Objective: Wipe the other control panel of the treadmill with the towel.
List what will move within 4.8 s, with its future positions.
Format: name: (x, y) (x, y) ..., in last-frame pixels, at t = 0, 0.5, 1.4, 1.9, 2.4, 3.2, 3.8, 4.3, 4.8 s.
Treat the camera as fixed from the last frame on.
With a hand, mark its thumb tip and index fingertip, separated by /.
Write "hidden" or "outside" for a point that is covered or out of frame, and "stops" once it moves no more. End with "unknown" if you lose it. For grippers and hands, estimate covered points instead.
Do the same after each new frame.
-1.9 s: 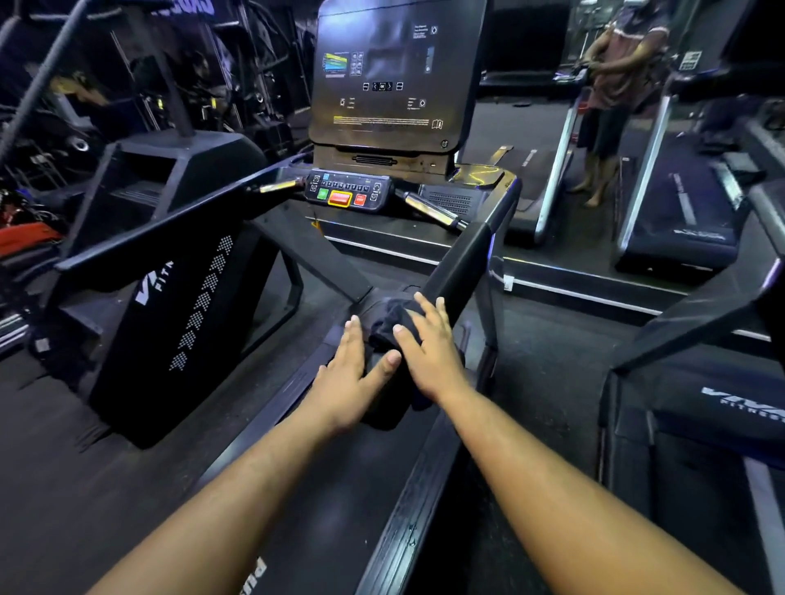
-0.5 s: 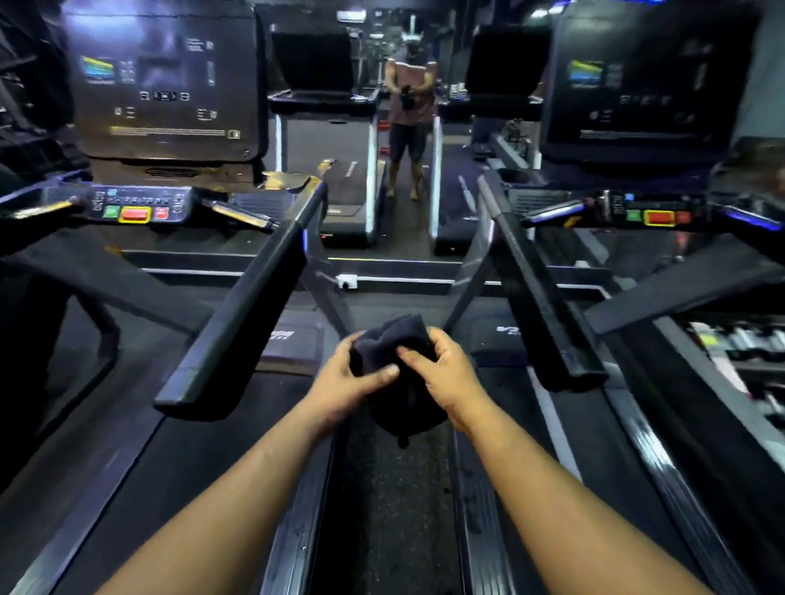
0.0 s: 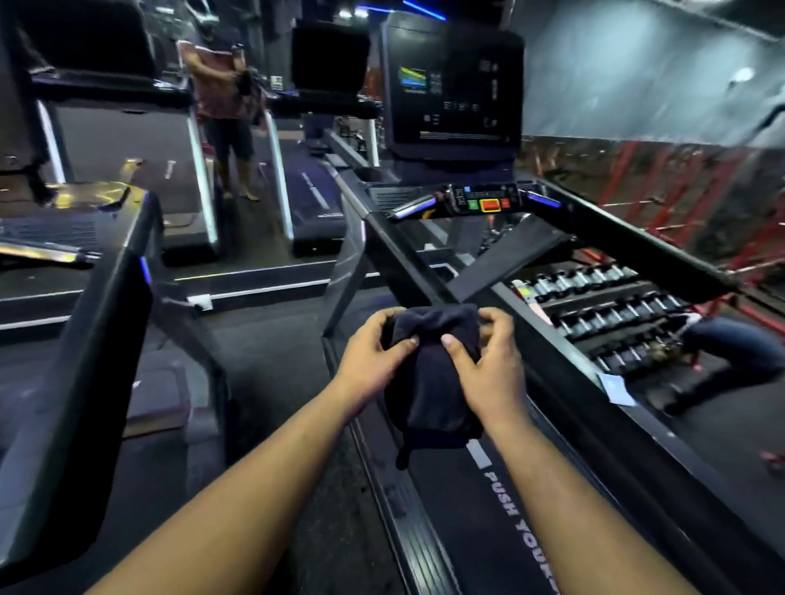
dark gray and blue towel: (432, 374) (476, 304) (585, 296) (458, 292) (436, 286) (439, 294) (469, 330) (451, 300) (441, 290)
left hand: (416, 344)/(413, 317) (478, 261)/(479, 244) (583, 270)/(601, 268) (469, 288)/(492, 294) (412, 267)/(449, 264) (410, 273)/(444, 270) (411, 272)/(448, 264) (403, 253)/(439, 243) (378, 235)/(420, 235)
right hand: (448, 338)/(479, 314) (494, 269)/(522, 251) (620, 277)/(635, 277) (440, 274)/(463, 286) (433, 275)/(454, 282) (431, 293)/(439, 312) (479, 312)/(500, 330) (456, 282)/(477, 297) (446, 277)/(466, 290)

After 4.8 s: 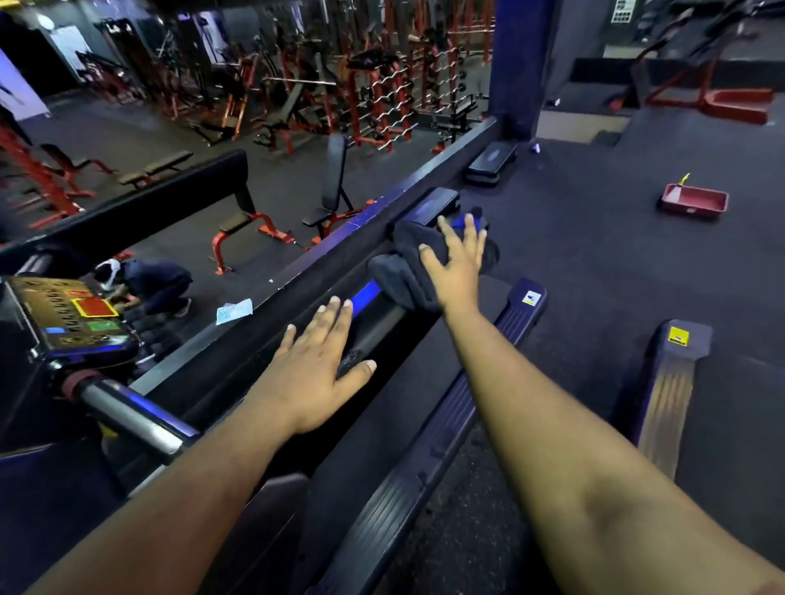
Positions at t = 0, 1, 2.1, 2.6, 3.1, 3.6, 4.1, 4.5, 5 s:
dark gray and blue towel: (427, 263) (430, 265) (269, 425) (273, 474) (295, 419) (356, 347) (386, 304) (364, 327) (196, 490)
left hand: (371, 363)/(346, 299) (367, 360)/(343, 298) (218, 513)/(187, 405) (195, 573)/(179, 437) (226, 542)/(208, 408) (330, 415)/(294, 322) (358, 397)/(309, 318) (319, 448)/(260, 359) outside
right hand: (424, 247)/(441, 222) (428, 249)/(458, 231) (242, 429)/(266, 377) (268, 476)/(311, 412) (286, 417)/(343, 369) (347, 343)/(351, 313) (373, 292)/(383, 271) (349, 315)/(367, 290) (144, 512)/(204, 436)

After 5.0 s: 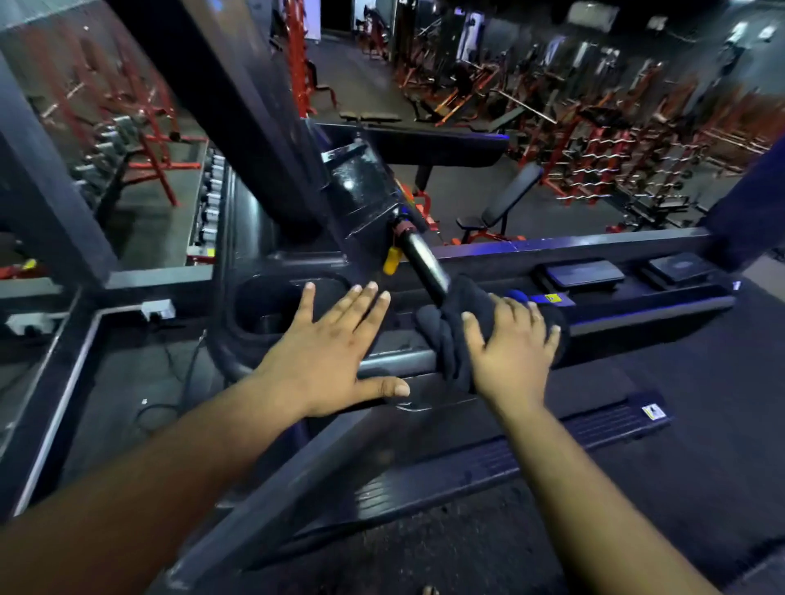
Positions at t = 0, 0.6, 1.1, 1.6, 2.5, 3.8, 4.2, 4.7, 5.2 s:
dark gray and blue towel: (478, 329) (358, 349) (287, 347) (223, 327) (313, 292) (282, 275) (276, 289) (244, 347) (246, 343)
left hand: (408, 383)/(384, 286) (324, 393)/(312, 290) (240, 343)/(259, 263) (155, 299)/(214, 244) (185, 298)/(236, 236) (153, 266)/(226, 226) (153, 265)/(228, 231) (138, 259)/(230, 232) (163, 279)/(234, 238)
right hand: (463, 317)/(488, 303) (338, 334)/(365, 298) (263, 334)/(308, 286) (198, 313)/(248, 272) (300, 272)/(361, 246) (269, 275)/(311, 254) (266, 274)/(279, 259) (223, 342)/(267, 301) (241, 350)/(281, 297)

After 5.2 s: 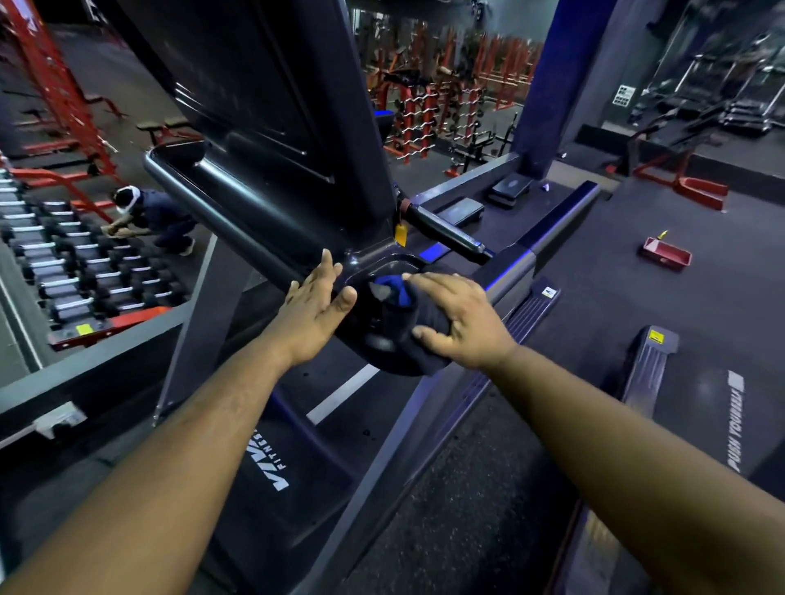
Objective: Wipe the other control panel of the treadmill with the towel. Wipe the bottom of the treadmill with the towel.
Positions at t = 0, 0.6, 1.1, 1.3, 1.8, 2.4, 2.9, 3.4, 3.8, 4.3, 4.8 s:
dark gray and blue towel: (402, 321) (453, 292) (482, 252) (460, 247) (446, 247) (455, 236) (474, 287) (506, 280) (525, 258) (567, 213) (593, 194)
left hand: (351, 289)/(326, 250) (414, 316)/(380, 254) (504, 288)/(454, 242) (504, 284)/(450, 240) (498, 278)/(434, 239) (500, 259)/(429, 223) (494, 237)/(421, 205) (514, 264)/(459, 228) (566, 265)/(508, 224) (592, 224)/(547, 199) (622, 190)/(579, 184)
right hand: (410, 325)/(407, 277) (449, 296)/(462, 258) (480, 248)/(488, 220) (458, 244)/(468, 231) (456, 257)/(449, 223) (457, 227)/(435, 195) (458, 272)/(435, 260) (494, 296)/(480, 270) (516, 282)/(507, 253) (567, 214)/(561, 202) (593, 189)/(596, 180)

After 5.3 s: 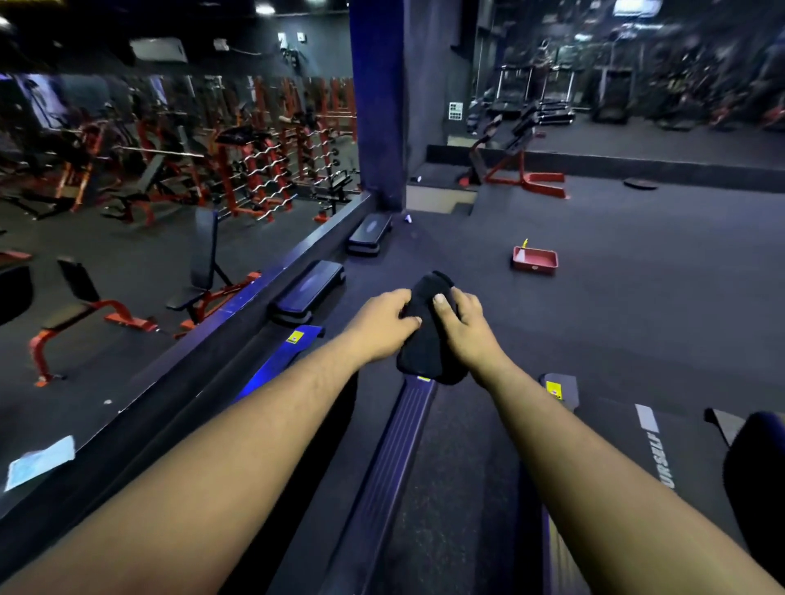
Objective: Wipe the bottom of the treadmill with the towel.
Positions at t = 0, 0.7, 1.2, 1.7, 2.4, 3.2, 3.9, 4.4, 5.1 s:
dark gray and blue towel: (429, 331) (425, 257) (364, 213) (269, 219) (192, 225) (285, 343) (278, 456) outside outside
left hand: (415, 324)/(414, 319) (418, 226)/(421, 223) (340, 232)/(341, 235) (250, 215)/(256, 223) (180, 222)/(184, 217) (315, 314)/(298, 317) (301, 391)/(310, 448) (248, 458)/(261, 531) (205, 459)/(213, 539)
right hand: (431, 297)/(432, 296) (428, 228)/(429, 225) (373, 174)/(384, 178) (267, 201)/(270, 199) (183, 220)/(187, 225) (255, 330)/(257, 394) (252, 462)/(217, 521) outside outside

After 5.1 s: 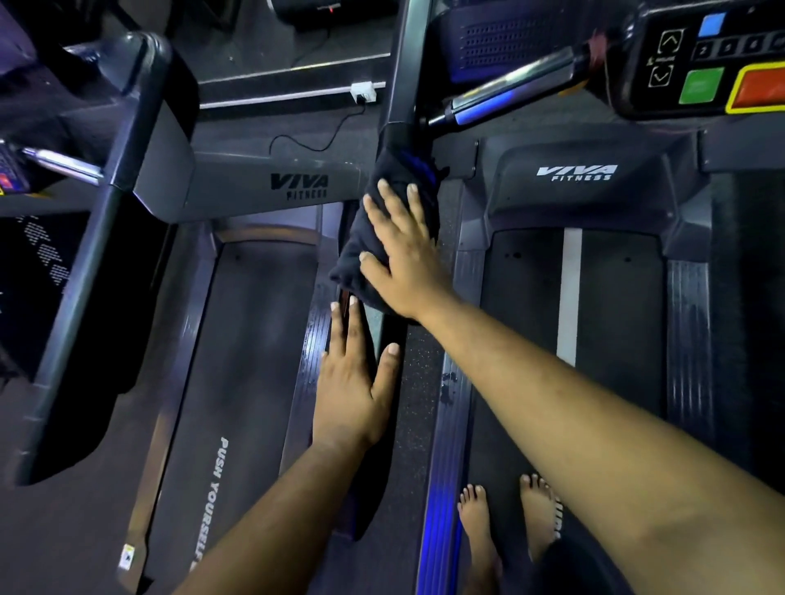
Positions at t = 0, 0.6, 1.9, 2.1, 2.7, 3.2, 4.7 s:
dark gray and blue towel: (383, 236) (394, 254) (385, 222) (380, 253) (409, 225) (393, 203) outside
left hand: (391, 344)/(352, 296) (383, 342)/(353, 296) (377, 341)/(328, 299) (375, 338)/(320, 300) (371, 336)/(329, 299) (356, 336)/(319, 301) outside
right hand: (359, 249)/(367, 192) (391, 213)/(416, 199) (365, 245)/(374, 190) (359, 274)/(363, 217) (393, 179)/(428, 164) (368, 223)/(393, 166) outside

